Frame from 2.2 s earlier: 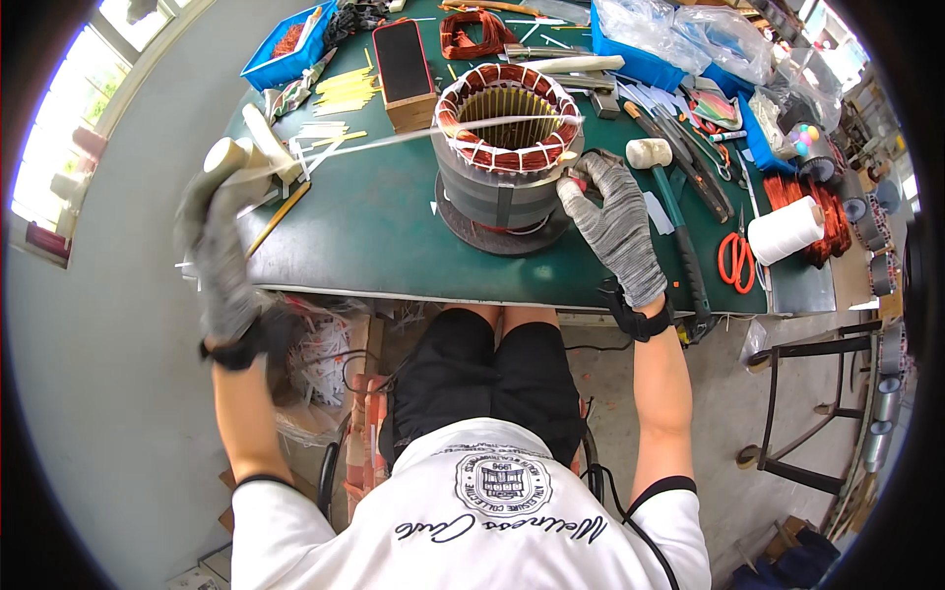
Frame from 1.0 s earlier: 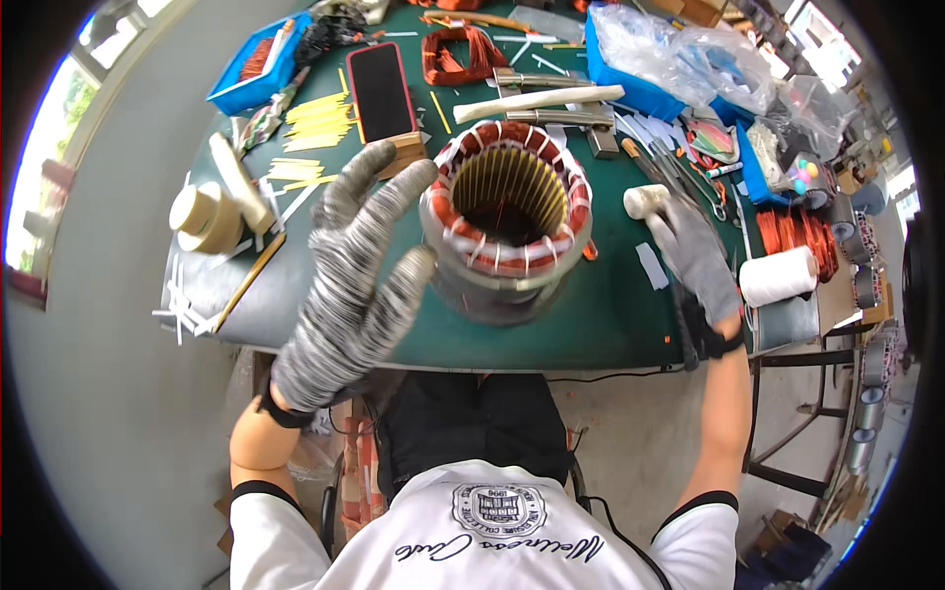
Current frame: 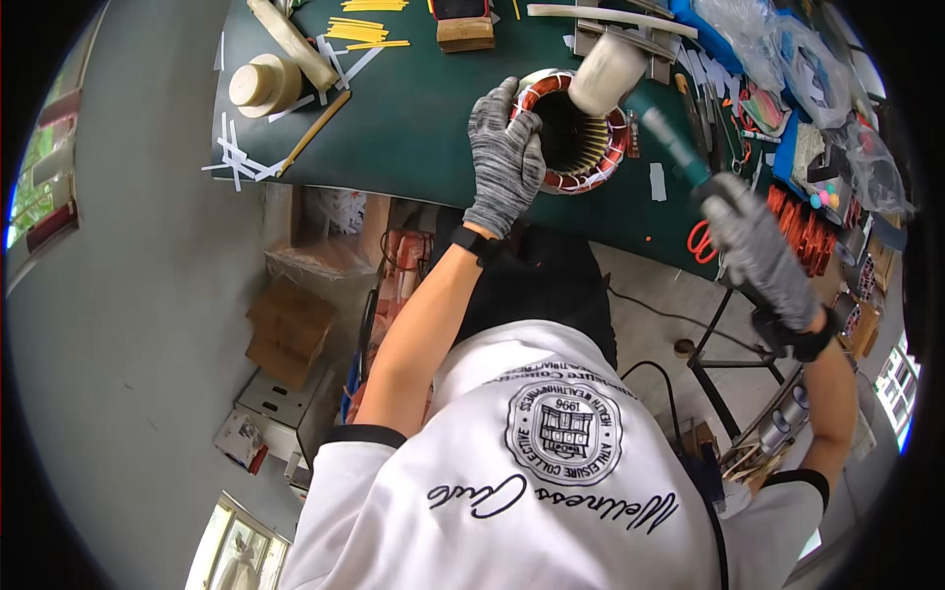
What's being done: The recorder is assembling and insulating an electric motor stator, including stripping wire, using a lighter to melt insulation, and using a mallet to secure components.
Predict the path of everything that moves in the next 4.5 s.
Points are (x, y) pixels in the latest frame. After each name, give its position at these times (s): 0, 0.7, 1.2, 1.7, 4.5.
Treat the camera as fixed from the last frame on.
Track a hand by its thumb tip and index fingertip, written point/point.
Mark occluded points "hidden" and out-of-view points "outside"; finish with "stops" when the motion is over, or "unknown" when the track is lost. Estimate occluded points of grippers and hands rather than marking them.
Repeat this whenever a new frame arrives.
white mallet with teal handle: (664, 133) (628, 187) hidden hidden (613, 209)
right hand: (728, 197)/(715, 194) (744, 202)/(740, 166) (827, 166)/(819, 116) (777, 198)/(781, 164) (706, 252)/(712, 221)

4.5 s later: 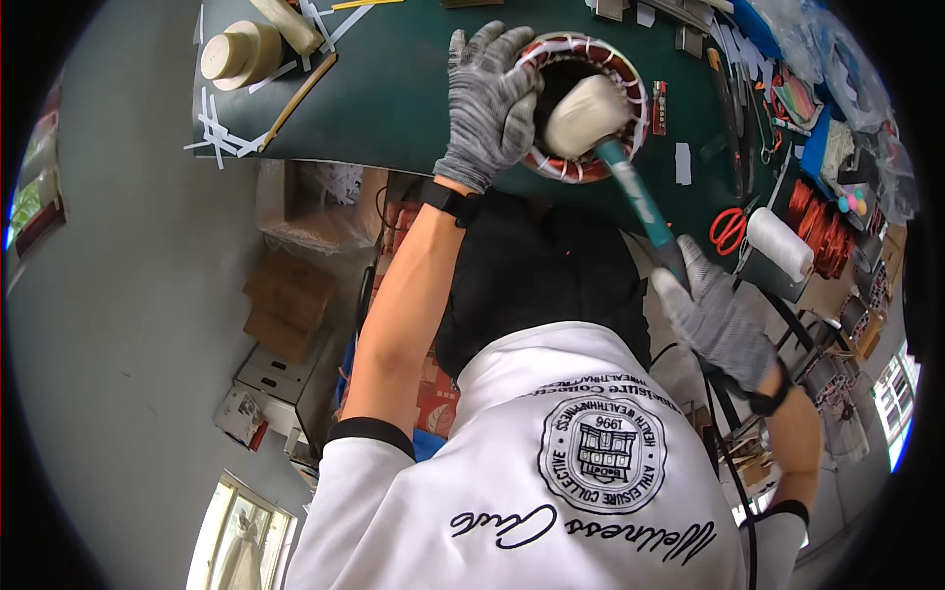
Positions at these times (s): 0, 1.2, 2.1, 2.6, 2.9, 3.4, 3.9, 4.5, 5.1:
motor stator with copper windings: (579, 109) (554, 113) (554, 113) (560, 104) (556, 109) (546, 110) (567, 104) (572, 100) (563, 97)
white mallet with teal handle: (632, 189) (639, 166) (625, 176) (704, 43) (643, 162) (672, 90) (659, 134) (645, 177) (694, 128)
left hand: (525, 97)/(528, 83) (508, 117)/(511, 110) (515, 113)/(516, 108) (517, 91)/(520, 87) (512, 84)/(526, 74) (512, 118)/(510, 103) (530, 104)/(532, 88) (522, 102)/(529, 91) (527, 127)/(484, 67)
right hand: (733, 247)/(741, 212) (787, 222)/(775, 192) (714, 236)/(726, 184) (778, 169)/(767, 112) (705, 260)/(711, 212) (761, 209)/(753, 146) (845, 148)/(837, 101) (706, 276)/(720, 224) (689, 178)/(696, 162)

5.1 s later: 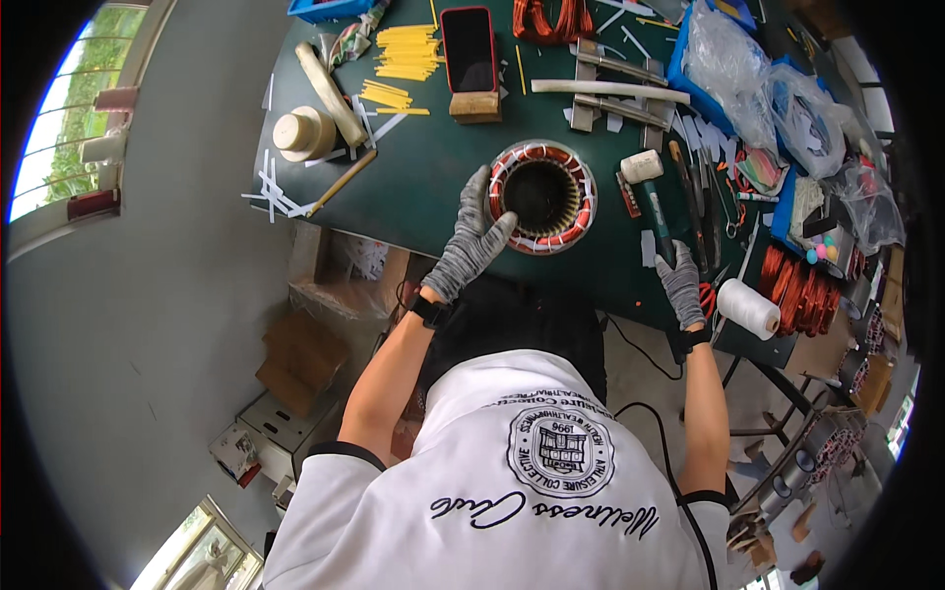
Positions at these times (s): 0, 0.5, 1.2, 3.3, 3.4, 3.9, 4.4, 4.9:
white mallet with teal handle: (656, 215) (656, 187) (656, 187) (656, 187) (656, 187) (656, 187) (656, 187) (666, 198)
beige stepped cylindrical plug: (303, 134) (303, 134) (323, 152) (541, 199) (542, 192) (548, 191) (548, 221) (548, 221)
long white plastic shaping bar: (610, 88) (610, 88) (610, 88) (595, 90) (595, 83) (606, 86) (510, 80) (499, 119)
left hand: (513, 221)/(484, 170) (395, 127)/(392, 107) (333, 174)/(307, 136) (569, 248)/(574, 222) (574, 243)/(578, 203) (582, 250)/(596, 215) (551, 75)/(542, 56) (611, 125)/(583, 130)
right hand: (655, 260)/(662, 246) (586, 192)/(588, 170) (598, 194)/(599, 178) (654, 113)/(650, 91) (656, 125)/(654, 98) (632, 191)/(631, 173) (594, 167)/(584, 145) (669, 221)/(676, 207)

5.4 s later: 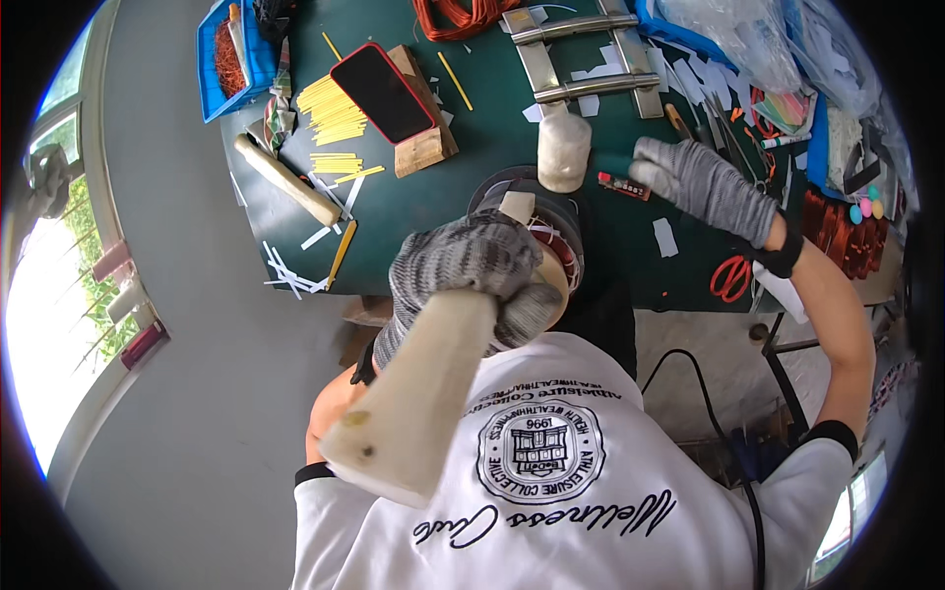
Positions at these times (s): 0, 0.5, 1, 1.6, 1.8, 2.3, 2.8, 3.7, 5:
motor stator with copper windings: (549, 236) (549, 236) (529, 238) (526, 243) (556, 243) (556, 243) (556, 243) (530, 244) (575, 259)
white mallet with teal handle: (613, 162) (521, 173) (602, 221) (544, 178) (560, 162) (609, 110) (623, 228) (578, 205) (719, 144)
long white plastic shaping bar: (447, 339) (393, 341) (464, 199) (334, 245) (363, 251) (413, 312) (467, 299) (308, 257) (505, 327)
dark round turntable base: (517, 183) (517, 183) (530, 188) (523, 188) (532, 183) (532, 183) (532, 183) (522, 194) (561, 192)
left hand: (561, 289)/(525, 265) (427, 290)/(416, 295) (483, 216)/(484, 211) (388, 195)/(389, 213) (456, 194)/(436, 211) (464, 331)/(458, 292) (485, 278)/(474, 268) (369, 201)/(362, 211) (646, 313)/(586, 307)
right hand: (652, 183)/(638, 169) (574, 175)/(564, 147) (601, 239)/(610, 217) (561, 180)/(563, 172) (585, 175)/(589, 170) (632, 150)/(623, 122) (628, 253)/(644, 215) (575, 217)/(581, 189) (687, 189)/(680, 176)

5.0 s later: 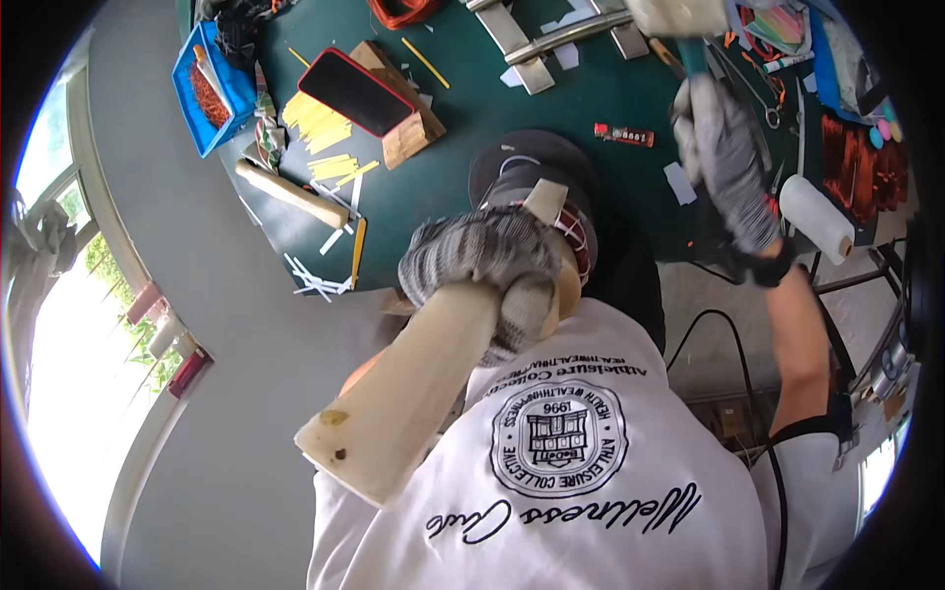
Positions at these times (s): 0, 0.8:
white mallet with teal handle: (694, 62) (639, 226)
long white plastic shaping bar: (447, 332) (481, 321)
left hand: (612, 292)/(550, 290) (519, 300)/(507, 277)
right hand: (680, 123)/(671, 110) (630, 253)/(631, 242)

